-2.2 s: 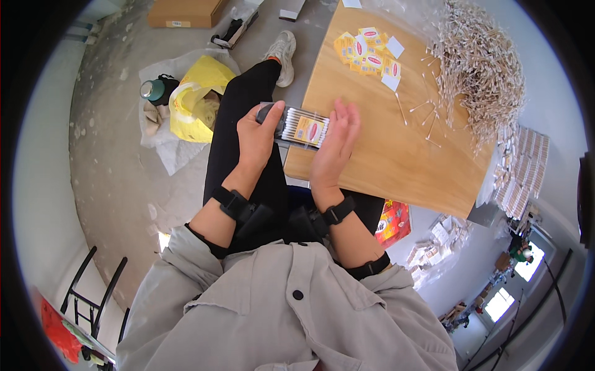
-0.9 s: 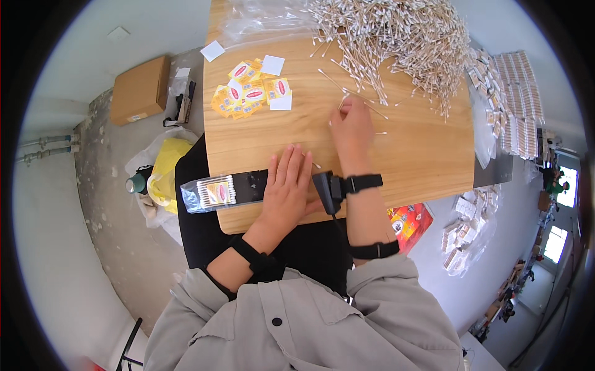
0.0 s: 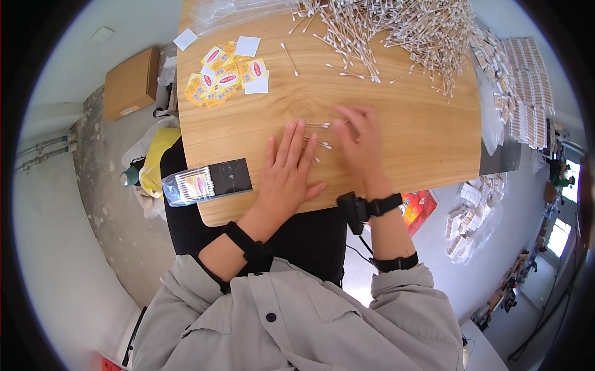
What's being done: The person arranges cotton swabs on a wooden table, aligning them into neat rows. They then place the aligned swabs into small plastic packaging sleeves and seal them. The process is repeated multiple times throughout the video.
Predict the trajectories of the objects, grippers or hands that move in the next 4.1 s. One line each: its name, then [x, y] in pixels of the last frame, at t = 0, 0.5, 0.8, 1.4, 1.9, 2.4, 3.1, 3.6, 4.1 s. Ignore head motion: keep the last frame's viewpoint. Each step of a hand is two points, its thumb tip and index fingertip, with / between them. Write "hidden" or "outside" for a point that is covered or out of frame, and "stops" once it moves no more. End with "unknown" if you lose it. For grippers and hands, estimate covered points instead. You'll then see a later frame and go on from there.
right hand: [336, 126]/[338, 113] [311, 124]/[316, 119] [300, 78]/[309, 69] [325, 103]/[327, 97] [366, 85]/[372, 82] [380, 89]/[381, 89] [385, 92]/[381, 89] [324, 130]/[324, 125] [338, 116]/[344, 107]

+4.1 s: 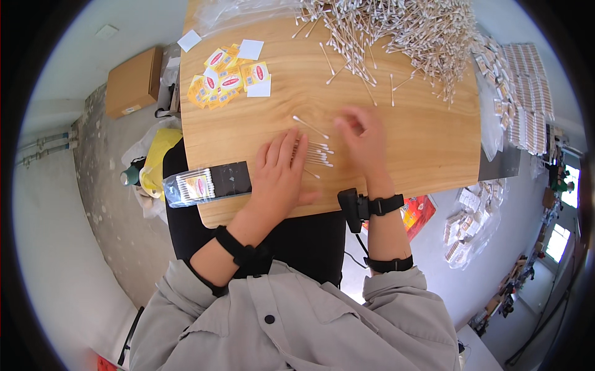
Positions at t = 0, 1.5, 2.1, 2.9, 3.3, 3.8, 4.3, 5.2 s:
row of cotton swabs: [313, 151] [313, 151] [308, 150] [311, 142] stops
single cotton swab: hidden hidden hidden hidden hidden hidden [314, 123] [315, 109]
left hand: [313, 193]/[304, 135] [315, 167]/[312, 120] [304, 167]/[314, 118] [310, 163]/[295, 109] [304, 167]/[265, 111] [314, 174]/[294, 113] unknown
right hand: [339, 121]/[344, 111] [332, 135]/[332, 123] [319, 135]/[319, 131] [368, 142]/[359, 122] [358, 135]/[351, 115] [354, 129]/[345, 109] [324, 122]/[326, 117] [341, 123]/[330, 107]

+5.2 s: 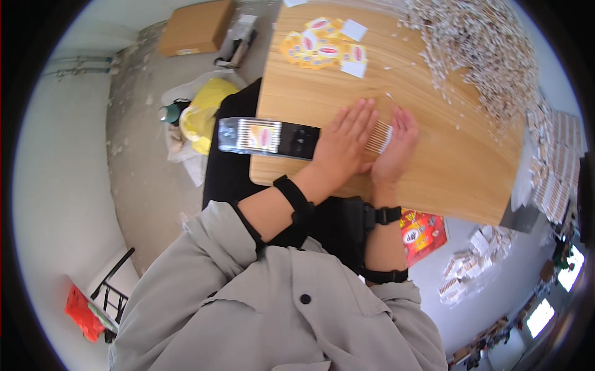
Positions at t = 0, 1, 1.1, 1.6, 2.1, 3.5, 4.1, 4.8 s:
row of cotton swabs: [374, 135] [311, 140] [310, 140] [309, 140] [314, 141] [307, 139] [315, 141] [305, 140]
left hand: [371, 163]/[372, 111] [324, 169]/[306, 118] [319, 168]/[301, 120] [316, 167]/[307, 124] unknown
right hand: [413, 127]/[404, 110] [338, 121]/[343, 98] [337, 120]/[342, 98] [336, 121]/[339, 98] [329, 127]/[353, 100] [332, 123]/[331, 99] [334, 125]/[342, 97] [334, 121]/[332, 98]

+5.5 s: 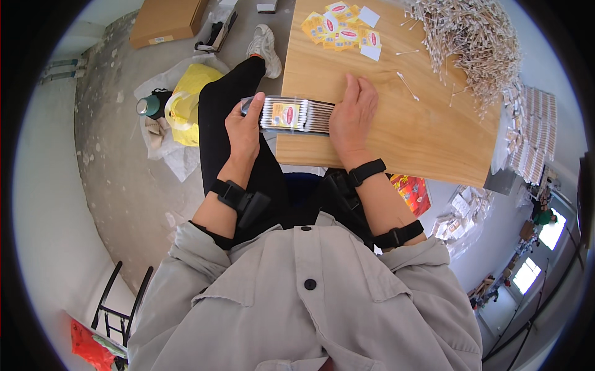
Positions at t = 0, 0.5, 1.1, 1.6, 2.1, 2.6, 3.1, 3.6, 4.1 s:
row of cotton swabs: [319, 118] [302, 114] hidden hidden hidden hidden hidden hidden hidden
single cotton swab: [407, 52] [407, 52] [407, 52] [407, 52] [407, 52] [407, 52] [407, 52] [384, 93] hidden
left hand: [260, 94]/[264, 99] [263, 94]/[262, 100] [263, 94]/[269, 104] [266, 97]/[270, 108] [227, 98]/[258, 101] [208, 105]/[227, 97] [370, 147]/[380, 108] stops
right hand: [345, 96]/[349, 76] [323, 92]/[328, 70] [323, 100]/[325, 81] [305, 103]/[311, 84] [374, 44]/[393, 39] [395, 78]/[409, 72] [388, 95]/[392, 85] [392, 86]/[399, 81] [431, 84]/[435, 85]

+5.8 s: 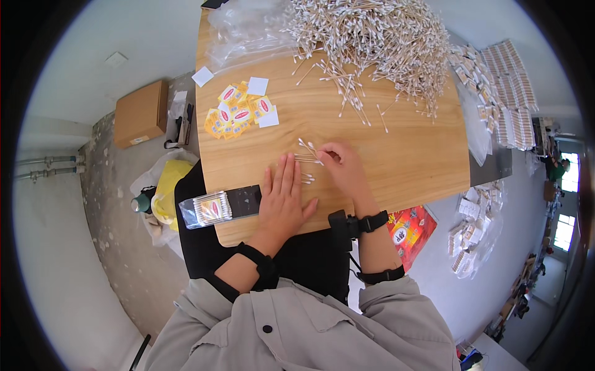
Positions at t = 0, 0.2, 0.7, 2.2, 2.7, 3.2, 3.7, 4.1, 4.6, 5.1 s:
row of cotton swabs: hidden [307, 164] [307, 167] [304, 170] [303, 176] [304, 177] [305, 176] stops
right hand: [318, 155]/[319, 152] [333, 136]/[335, 133] [317, 161]/[319, 155] [335, 162]/[324, 147] [357, 124]/[362, 119] [330, 142]/[330, 139] [339, 105]/[350, 101] [329, 150]/[331, 141] [329, 144]/[332, 140] [330, 149]/[329, 143]

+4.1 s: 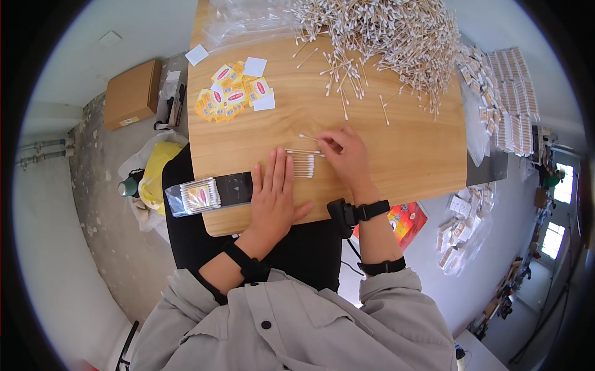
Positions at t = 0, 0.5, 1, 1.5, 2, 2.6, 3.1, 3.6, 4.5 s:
row of cotton swabs: [299, 164] [299, 163] [301, 161] [297, 161] [292, 164] [282, 171] [272, 177] [274, 177] [247, 186]
single cotton swab: hidden hidden hidden hidden hidden hidden [270, 159] [290, 122] [290, 122]
right hand: [327, 139]/[330, 130] [327, 133]/[331, 128] [327, 138]/[327, 131] [335, 141]/[321, 124] [341, 143]/[327, 124] [316, 152]/[306, 132] [282, 154]/[283, 147] [306, 152]/[297, 139] [261, 159]/[256, 136]

